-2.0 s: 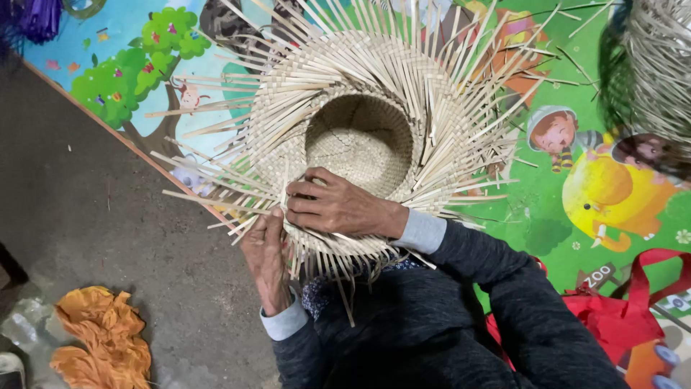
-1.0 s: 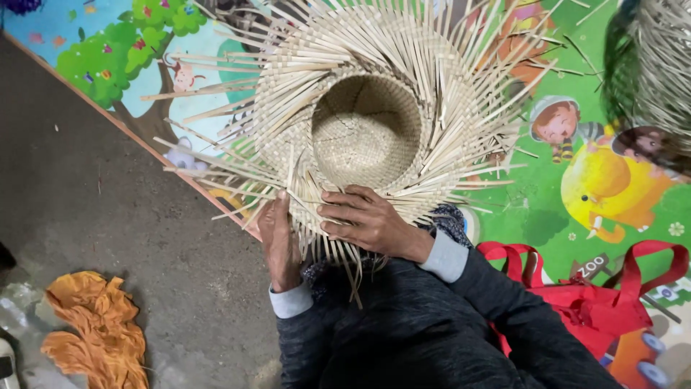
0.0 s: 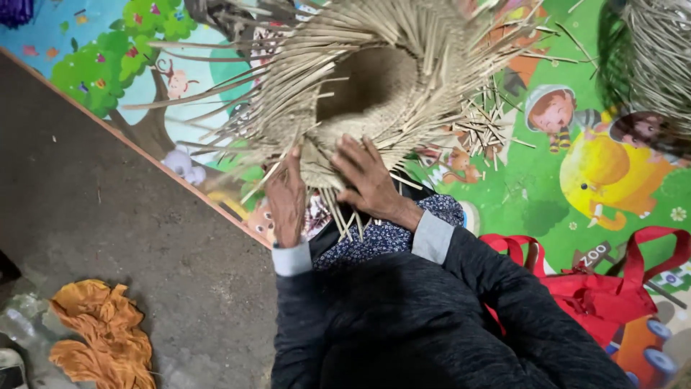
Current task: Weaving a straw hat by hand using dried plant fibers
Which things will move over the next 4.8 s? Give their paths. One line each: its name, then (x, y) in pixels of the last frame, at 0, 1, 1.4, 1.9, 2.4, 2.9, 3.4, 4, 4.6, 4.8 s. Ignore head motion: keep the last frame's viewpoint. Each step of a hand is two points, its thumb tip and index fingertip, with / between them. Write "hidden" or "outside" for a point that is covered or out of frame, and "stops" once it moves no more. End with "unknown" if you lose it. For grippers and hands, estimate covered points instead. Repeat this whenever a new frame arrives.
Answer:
left hand: (296, 157)/(289, 156) (313, 165)/(312, 168) (312, 159)/(310, 158) (310, 163)/(312, 166) (311, 164)/(311, 167) (314, 157)/(314, 166) (311, 165)/(314, 171) (311, 163)/(316, 174) (310, 157)/(315, 167) (311, 162)/(315, 170)
right hand: (334, 199)/(328, 154) (337, 175)/(335, 141) stops

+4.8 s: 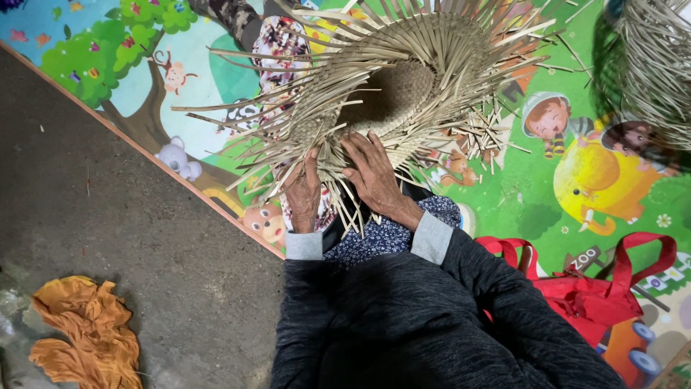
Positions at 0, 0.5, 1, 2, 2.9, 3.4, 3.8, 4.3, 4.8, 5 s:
partly woven straw hat: (384, 92) (383, 92) (383, 93) (349, 96) (352, 104) (349, 107) (348, 108) (353, 104) (350, 110) (346, 109)
left hand: (315, 161)/(318, 169) (318, 161)/(317, 165) (315, 163)/(315, 165) (288, 158)/(296, 191) (279, 171)/(290, 185) (287, 177)/(287, 168) (281, 181)/(287, 171) (275, 181)/(296, 187) (277, 184)/(278, 187) (272, 185)/(277, 186)

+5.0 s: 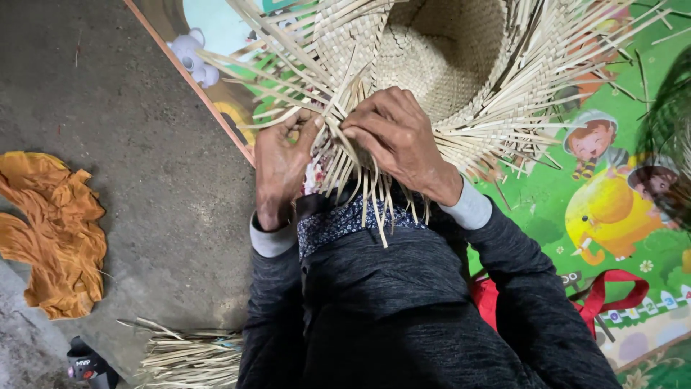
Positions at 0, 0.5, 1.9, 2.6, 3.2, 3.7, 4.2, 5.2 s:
partly woven straw hat: (438, 54) (435, 56) (432, 55) (434, 55) (437, 50) (435, 56) (440, 42) (430, 76)
left hand: (320, 116)/(323, 119) (321, 122)/(327, 122) (323, 113)/(330, 123) (318, 121)/(319, 125) (320, 127)/(320, 126) (323, 132)/(327, 133) (324, 126)/(328, 140) (321, 127)/(326, 118)
right hand: (348, 131)/(350, 128) (334, 123)/(337, 119) (366, 32)/(381, 33) (322, 126)/(315, 114) (324, 106)/(330, 107) (352, 75)/(360, 76) (349, 85)/(347, 79) (339, 126)/(333, 129)

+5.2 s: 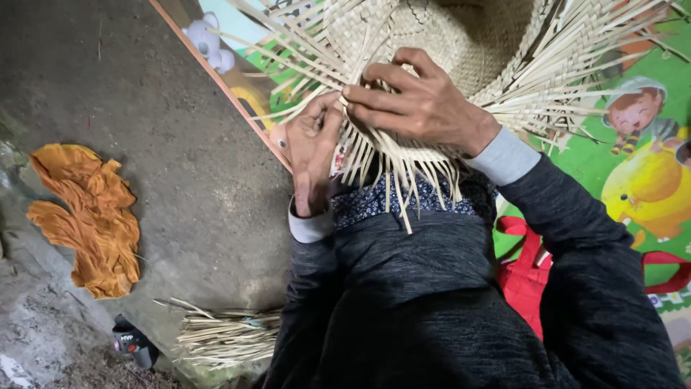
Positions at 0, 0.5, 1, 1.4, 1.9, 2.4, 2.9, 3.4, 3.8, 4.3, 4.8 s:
partly woven straw hat: (456, 45) (459, 37) (460, 33) (454, 54) (459, 27) (462, 21) (464, 21) (457, 28) (455, 46) stops
left hand: (340, 107)/(345, 97) (344, 114)/(340, 134) (343, 110)/(344, 129) (344, 96)/(339, 117) (343, 107)/(341, 122) (342, 93)/(341, 120) (342, 88)/(346, 80) (334, 98)/(334, 106) (327, 94)/(339, 98) (337, 108)/(337, 109) (331, 105)/(338, 105)
right hand: (358, 104)/(353, 107) (336, 86)/(339, 89) (328, 91)/(341, 79) (354, 100)/(356, 100) (322, 80)/(331, 71) (358, 91)/(334, 80) (343, 101)/(339, 94) (350, 95)/(342, 88) (350, 110)/(364, 93) (343, 131)/(361, 103) (340, 109)/(360, 93)

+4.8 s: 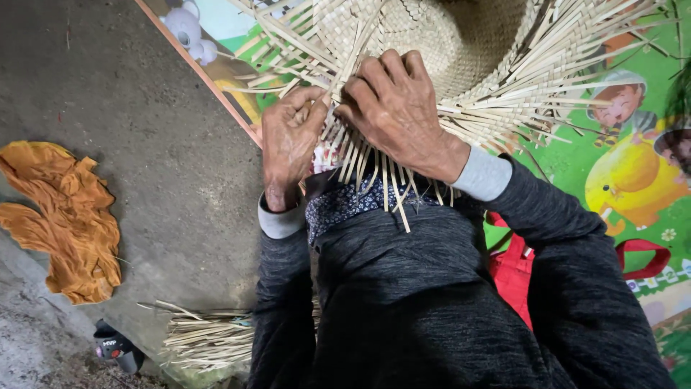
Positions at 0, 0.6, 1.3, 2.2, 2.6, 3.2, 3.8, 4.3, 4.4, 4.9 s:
partly woven straw hat: (449, 41) (449, 42) (447, 42) (449, 21) (450, 36) (451, 35) (451, 30) stops
left hand: (325, 98)/(331, 98) (329, 100)/(336, 101) (330, 93)/(330, 112) (329, 103)/(334, 97) (325, 98)/(335, 86) (328, 101)/(331, 115) (333, 90)/(330, 106) (338, 92)/(332, 119) stops
right hand: (334, 103)/(355, 86) (327, 76)/(344, 68) (355, 68)/(362, 47) (323, 85)/(323, 68) (343, 95)/(339, 88) (322, 78)/(323, 59) (348, 87)/(344, 84) (329, 75)/(333, 56) (329, 76)/(336, 61) (355, 90)/(354, 85)

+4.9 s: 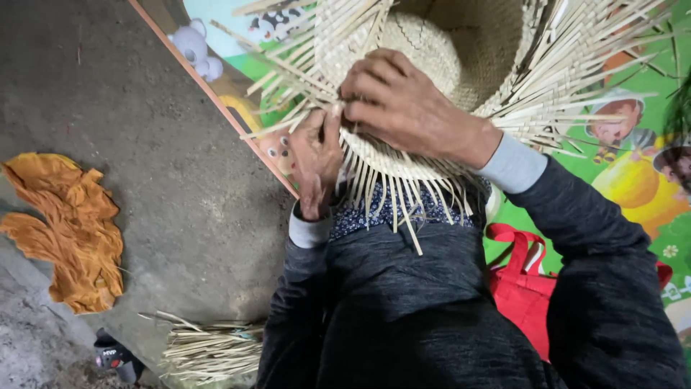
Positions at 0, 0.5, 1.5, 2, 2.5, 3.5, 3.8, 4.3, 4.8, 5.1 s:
partly woven straw hat: (448, 54) (467, 58) (444, 53) (447, 64) (450, 64) (450, 66) (449, 66) (437, 67) (441, 61) (450, 62)
left hand: (334, 109)/(327, 138) (371, 132)/(361, 138) (323, 112)/(329, 126) (322, 114)/(315, 109) (322, 99)/(318, 109) (312, 117)/(321, 116) (325, 118)/(326, 101) (316, 109)/(317, 117) (307, 114)/(318, 107) (311, 112)/(308, 134)
right hand: (352, 112)/(351, 108) (373, 179)/(370, 151) (334, 126)/(314, 109) (338, 111)/(333, 104) (341, 147)/(343, 126) (333, 106)/(342, 98) (334, 98)/(343, 91) (424, 27)/(440, 22) (319, 117)/(311, 101) (321, 108)/(314, 92)

